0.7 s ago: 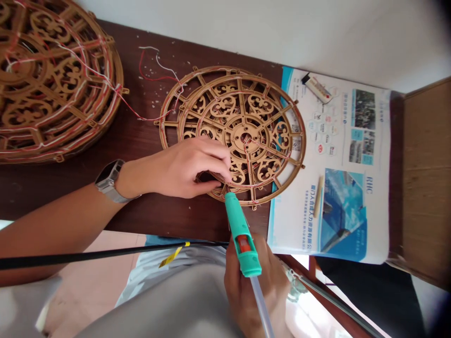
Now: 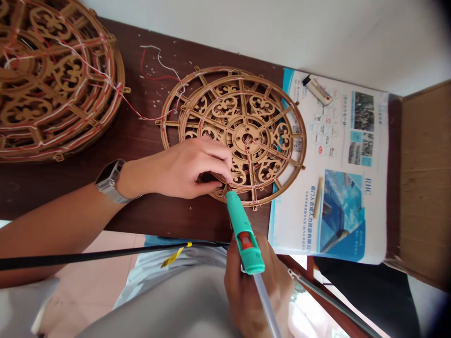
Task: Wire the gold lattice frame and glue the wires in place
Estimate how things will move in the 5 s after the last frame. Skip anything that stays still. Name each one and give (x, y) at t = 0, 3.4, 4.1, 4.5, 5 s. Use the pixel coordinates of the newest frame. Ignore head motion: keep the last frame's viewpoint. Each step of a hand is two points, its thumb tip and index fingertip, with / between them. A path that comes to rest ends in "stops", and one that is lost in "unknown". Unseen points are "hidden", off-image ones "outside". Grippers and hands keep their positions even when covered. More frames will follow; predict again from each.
thin wooden stick: (318, 198) hidden (259, 169) stops
left hand: (224, 178)/(230, 186) (224, 168)/(231, 160) (232, 173)/(231, 155) (231, 173)/(231, 156) (231, 172)/(234, 158)

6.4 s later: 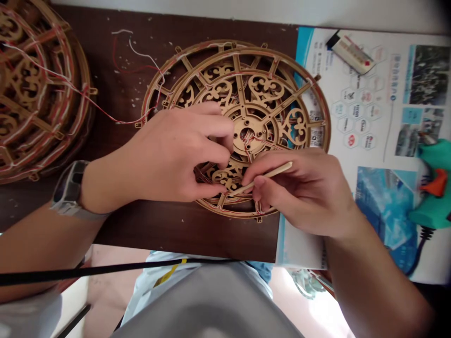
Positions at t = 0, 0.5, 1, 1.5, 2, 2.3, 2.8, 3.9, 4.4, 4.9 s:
thin wooden stick: (260, 179) (256, 179) (251, 178) (252, 179) (246, 176) (257, 171) (250, 177) (250, 181) stops
right hand: (251, 181)/(248, 189) (242, 181)/(244, 190) (239, 182)/(242, 192) (240, 181)/(245, 196) (230, 181)/(236, 191) (241, 172)/(244, 188) (235, 180)/(240, 194) (236, 181)/(240, 198) (235, 187)/(235, 197) (237, 183)/(235, 195)

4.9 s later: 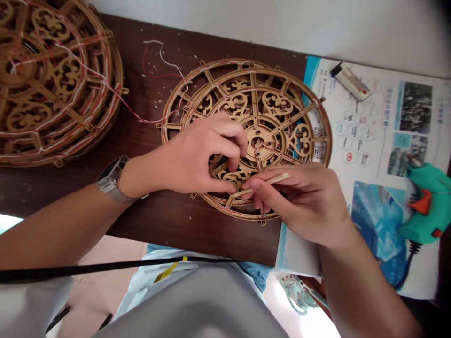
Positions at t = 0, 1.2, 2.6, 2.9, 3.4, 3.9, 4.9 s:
thin wooden stick: (261, 185) (264, 181) (261, 183) (264, 182) (262, 189) (258, 187) (269, 206)
left hand: (242, 187)/(229, 175) (238, 178)/(229, 176) (238, 188)/(229, 176) stops
right hand: (249, 184)/(245, 196) (253, 182)/(252, 192) (250, 182)/(249, 194) (255, 180)/(250, 191) (250, 186)/(248, 197) (246, 184)/(252, 203) (237, 200)/(281, 222)

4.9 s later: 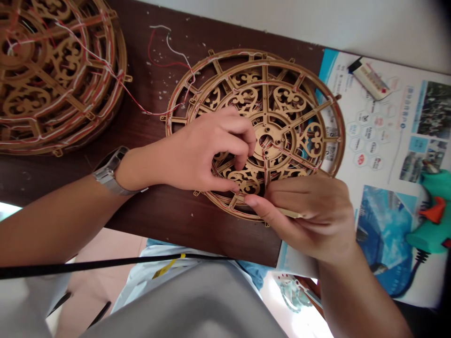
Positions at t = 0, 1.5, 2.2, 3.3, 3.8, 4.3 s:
thin wooden stick: (276, 207) (268, 212) (265, 221) (296, 191) (298, 187) (307, 179)
left hand: (244, 186)/(234, 173) (242, 184)/(233, 173) (237, 181)/(234, 173) (230, 196)/(252, 125) (224, 192)/(254, 122) (213, 206)/(235, 196)
right hand: (242, 200)/(287, 225) (241, 209)/(264, 219) (241, 220)/(261, 232) (260, 196)/(281, 209) (264, 200)/(283, 199) (263, 191)/(282, 193)

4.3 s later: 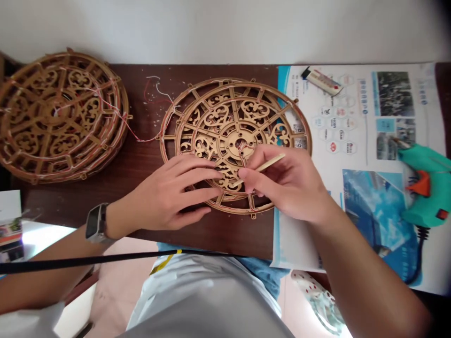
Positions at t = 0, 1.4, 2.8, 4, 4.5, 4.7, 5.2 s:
thin wooden stick: (261, 168) (280, 145) (318, 134) (334, 130) (333, 130) (341, 127) (347, 126)
left hand: (205, 206)/(220, 194) (244, 191)/(243, 188) unknown
right hand: (227, 182)/(250, 184) (271, 130)/(282, 149) (335, 107)/(327, 131) (344, 103)/(333, 131) (350, 98)/(348, 136) (358, 93)/(354, 131) (368, 89)/(353, 126)

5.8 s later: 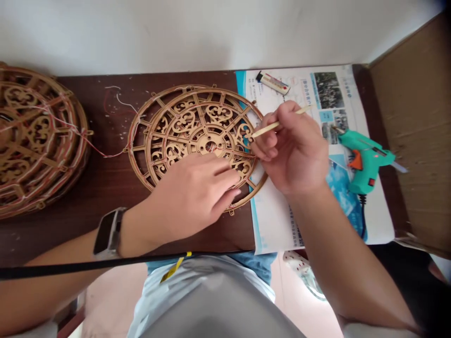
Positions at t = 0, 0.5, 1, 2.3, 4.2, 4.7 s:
thin wooden stick: (279, 123) (293, 126) (295, 120) (251, 143) (265, 138) (248, 145)
left hand: (238, 186)/(231, 187) (249, 181)/(242, 186) (181, 144)/(177, 162) (180, 170)/(186, 176) unknown
right hand: (273, 97)/(280, 126) (288, 98)/(289, 128) (294, 91)/(291, 125) (234, 146)/(250, 161) (243, 127)/(258, 147) (231, 150)/(251, 165)

